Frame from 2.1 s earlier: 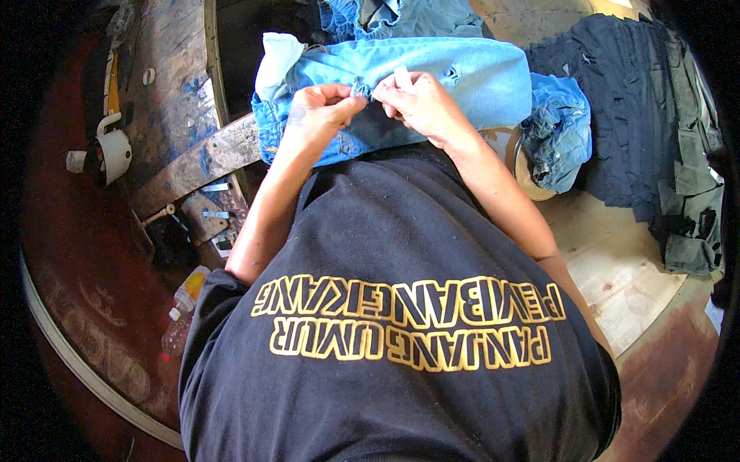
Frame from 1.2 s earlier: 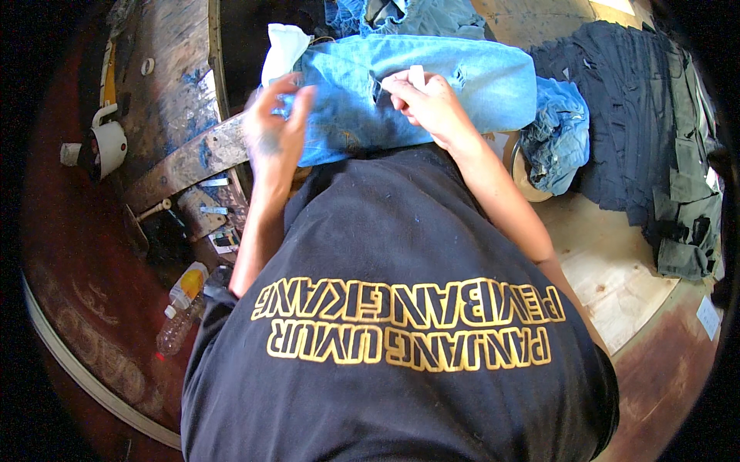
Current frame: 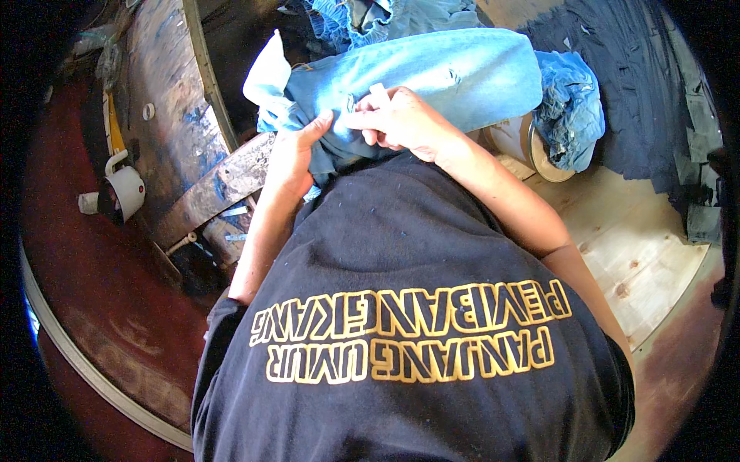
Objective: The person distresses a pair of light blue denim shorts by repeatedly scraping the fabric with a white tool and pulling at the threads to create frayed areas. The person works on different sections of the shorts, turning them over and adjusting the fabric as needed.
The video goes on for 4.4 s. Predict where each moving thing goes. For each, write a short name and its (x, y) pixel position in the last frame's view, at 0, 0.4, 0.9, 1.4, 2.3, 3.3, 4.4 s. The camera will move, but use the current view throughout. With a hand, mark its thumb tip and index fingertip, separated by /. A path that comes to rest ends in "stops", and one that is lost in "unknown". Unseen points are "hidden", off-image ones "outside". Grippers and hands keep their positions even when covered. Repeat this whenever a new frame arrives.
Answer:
light blue denim shorts: (391, 72) (382, 84) (383, 90) (387, 93) (378, 94) (400, 114) (398, 66)
white scraping tool: (379, 96) (393, 107) (396, 117) (393, 123) (392, 128) hidden hidden
left hand: (324, 113)/(328, 107) (327, 125)/(323, 110) (338, 125)/(350, 122) (351, 138)/(354, 129) (329, 132)/(339, 127) (404, 90)/(403, 82) (420, 83)/(409, 91)
right hand: (348, 115)/(356, 125) (359, 128)/(366, 136) (366, 134)/(371, 144) (363, 146)/(368, 153) (357, 150)/(359, 153) (430, 92)/(424, 84) (417, 113)/(423, 102)

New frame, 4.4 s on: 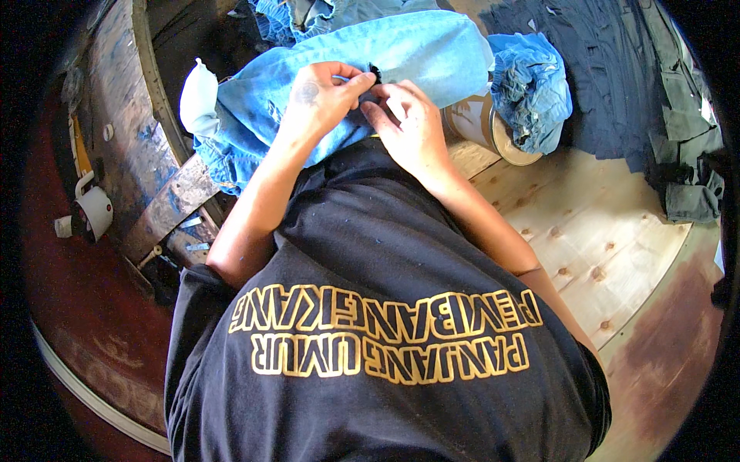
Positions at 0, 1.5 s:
light blue denim shorts: (347, 55) (337, 85)
left hand: (372, 71)/(361, 82) (329, 103)/(335, 132)

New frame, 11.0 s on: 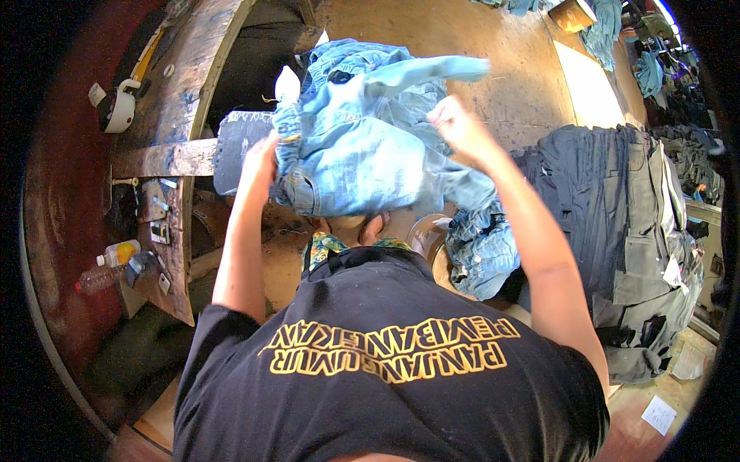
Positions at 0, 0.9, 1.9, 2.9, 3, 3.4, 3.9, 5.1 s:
light blue denim shorts: (364, 152) (296, 156) (309, 143) stops
white scraping tool: hidden (369, 159) (333, 136) (332, 138) (332, 139) (327, 156) stops
left hand: (285, 135)/(288, 144) (190, 115)/(182, 113) (338, 106)/(337, 103) (342, 102)/(340, 100) (342, 102)/(341, 100) (343, 102)/(342, 97) (342, 103)/(341, 100) (342, 105)/(338, 104)
right hand: (436, 117)/(442, 114) (350, 152)/(355, 137) (328, 131)/(329, 121) (326, 133)/(330, 122) (326, 135)/(331, 124) (327, 150)/(327, 139) (324, 148)/(327, 133) (321, 148)/(325, 138)

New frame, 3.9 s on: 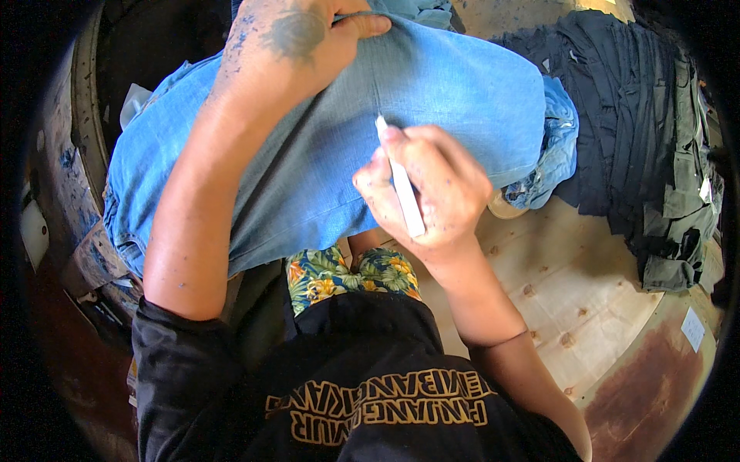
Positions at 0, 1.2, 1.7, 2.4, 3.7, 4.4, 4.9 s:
light blue denim shorts: (333, 148) (335, 153) (316, 146) (238, 161) (250, 167) (272, 166) (273, 157)
white scraping tool: (400, 179) (404, 190) (483, 165) (263, 172) (287, 218) (305, 230) (308, 218)
left hand: (378, 28)/(364, 21) (375, 32)/(356, 31) (365, 16)/(321, 22) (265, 53)/(251, 43) (272, 44)/(271, 41) (286, 43)/(284, 34) (286, 29)/(282, 22)
right hand: (374, 164)/(384, 136) (368, 170)/(383, 151) (452, 148)/(462, 130) (245, 151)/(237, 140) (274, 194)/(263, 170) (279, 207)/(278, 192) (289, 188)/(288, 176)

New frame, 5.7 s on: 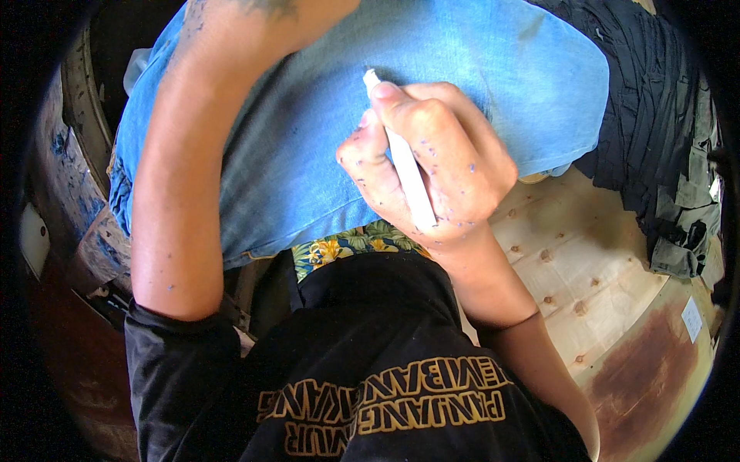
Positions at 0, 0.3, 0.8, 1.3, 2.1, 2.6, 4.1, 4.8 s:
light blue denim shorts: (333, 110) (326, 121) (312, 127) (319, 122) (342, 115) (352, 132) (252, 109) (212, 121)
white scraping tool: (401, 152) (380, 173) (375, 167) (385, 175) (496, 146) (650, 104) (282, 210) (259, 155)
left hand: outside outside outside outside outside (297, 32)/(246, 39) outside outside
right hand: (347, 127)/(372, 95) (337, 151)/(354, 125) (330, 141)/(346, 111) (340, 147)/(358, 119) (443, 116)/(482, 65) (654, 62)/(649, 34) (265, 181)/(243, 161) (239, 131)/(221, 105)

